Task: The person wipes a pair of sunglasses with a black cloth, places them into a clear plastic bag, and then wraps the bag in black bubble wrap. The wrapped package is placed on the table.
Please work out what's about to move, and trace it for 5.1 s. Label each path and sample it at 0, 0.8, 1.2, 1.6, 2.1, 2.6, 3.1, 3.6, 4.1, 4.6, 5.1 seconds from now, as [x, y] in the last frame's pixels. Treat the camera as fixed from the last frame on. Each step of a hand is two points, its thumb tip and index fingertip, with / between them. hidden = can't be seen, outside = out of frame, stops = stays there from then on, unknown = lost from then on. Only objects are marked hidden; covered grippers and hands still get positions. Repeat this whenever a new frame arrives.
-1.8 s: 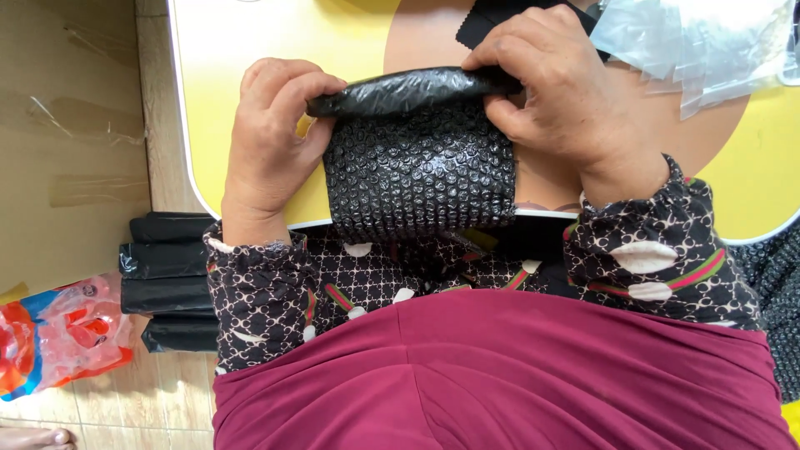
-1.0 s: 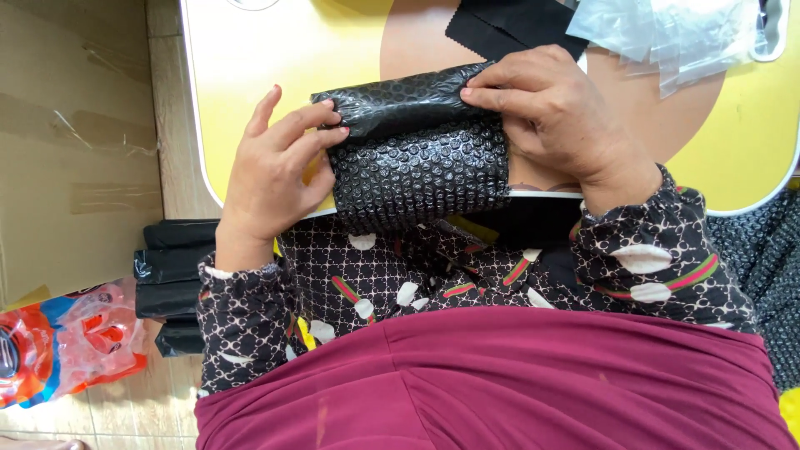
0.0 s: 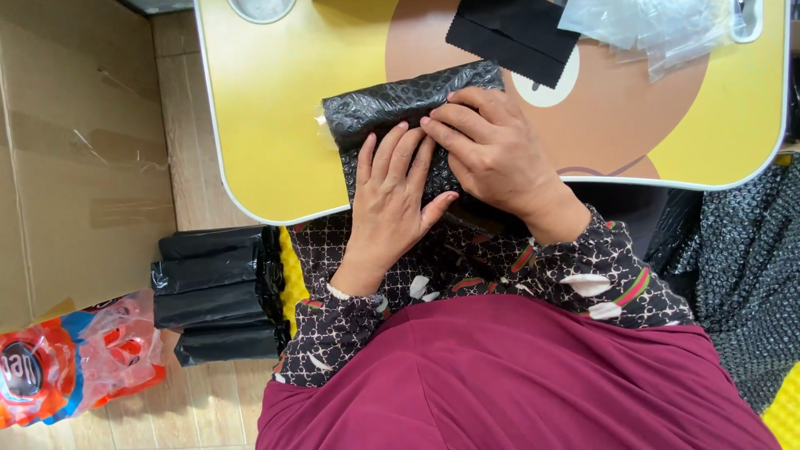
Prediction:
black bubble wrap package: [412, 127] [415, 133] [424, 136] [427, 131] [426, 144] [422, 142] [417, 147] [417, 148] [417, 151] [430, 153] [429, 150]
left hand: [459, 190]/[431, 134] [375, 118]/[372, 92] [376, 118]/[371, 79] [372, 105]/[370, 57] [377, 110]/[373, 91] [448, 180]/[447, 159] [476, 218]/[466, 168] [475, 220]/[466, 168] [476, 221]/[464, 171] [401, 160]/[396, 121] [391, 156]/[395, 111]
right hand: [444, 137]/[426, 122] [467, 122]/[435, 105] [464, 102]/[455, 95] [465, 87]/[463, 42] [473, 90]/[463, 71] [471, 102]/[462, 105] [480, 130]/[462, 126] [473, 138]/[468, 122] [464, 136]/[465, 124] [467, 157]/[490, 151] [478, 154]/[490, 152]

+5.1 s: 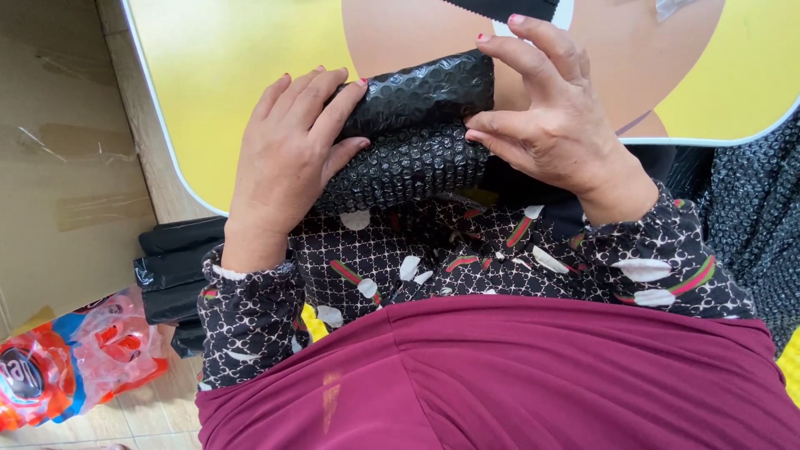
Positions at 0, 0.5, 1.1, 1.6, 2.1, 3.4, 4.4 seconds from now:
black bubble wrap package: [404, 127] [404, 122] [397, 111] [391, 98] [395, 122] [406, 124] [396, 88]
left hand: [363, 137]/[360, 85] [356, 132]/[358, 81] [350, 124]/[328, 47] [319, 108]/[317, 63] [342, 146]/[339, 124] [343, 157]/[317, 104] [315, 124]/[275, 106]
right hand: [460, 128]/[474, 125] [468, 112]/[482, 110] [443, 73]/[433, 19] [450, 68]/[443, 33] [463, 107]/[452, 94] [462, 130]/[457, 60] [490, 51]/[479, 25]

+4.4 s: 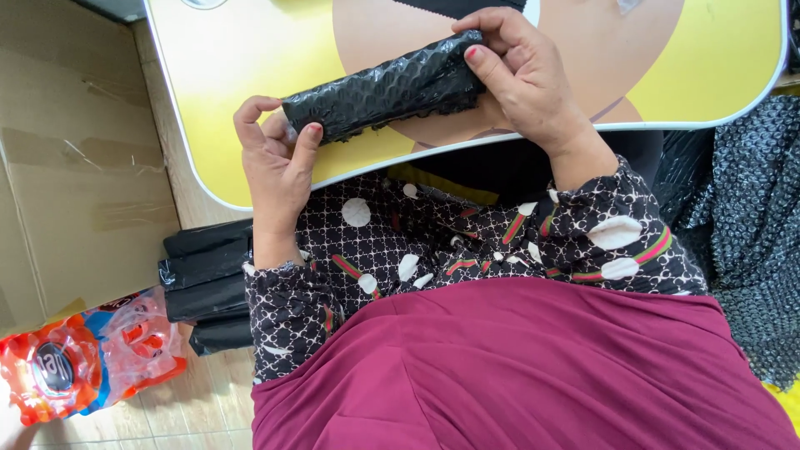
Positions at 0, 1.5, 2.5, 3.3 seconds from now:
black bubble wrap package: [385, 90] [376, 104] [412, 74] [435, 74]
left hand: [315, 125]/[279, 110] [438, 157]/[411, 94] [463, 147]/[427, 73] [487, 152]/[479, 111]
right hand: [467, 53]/[456, 30] [431, 131]/[419, 71] [456, 87]/[446, 54] [626, 156]/[617, 149]

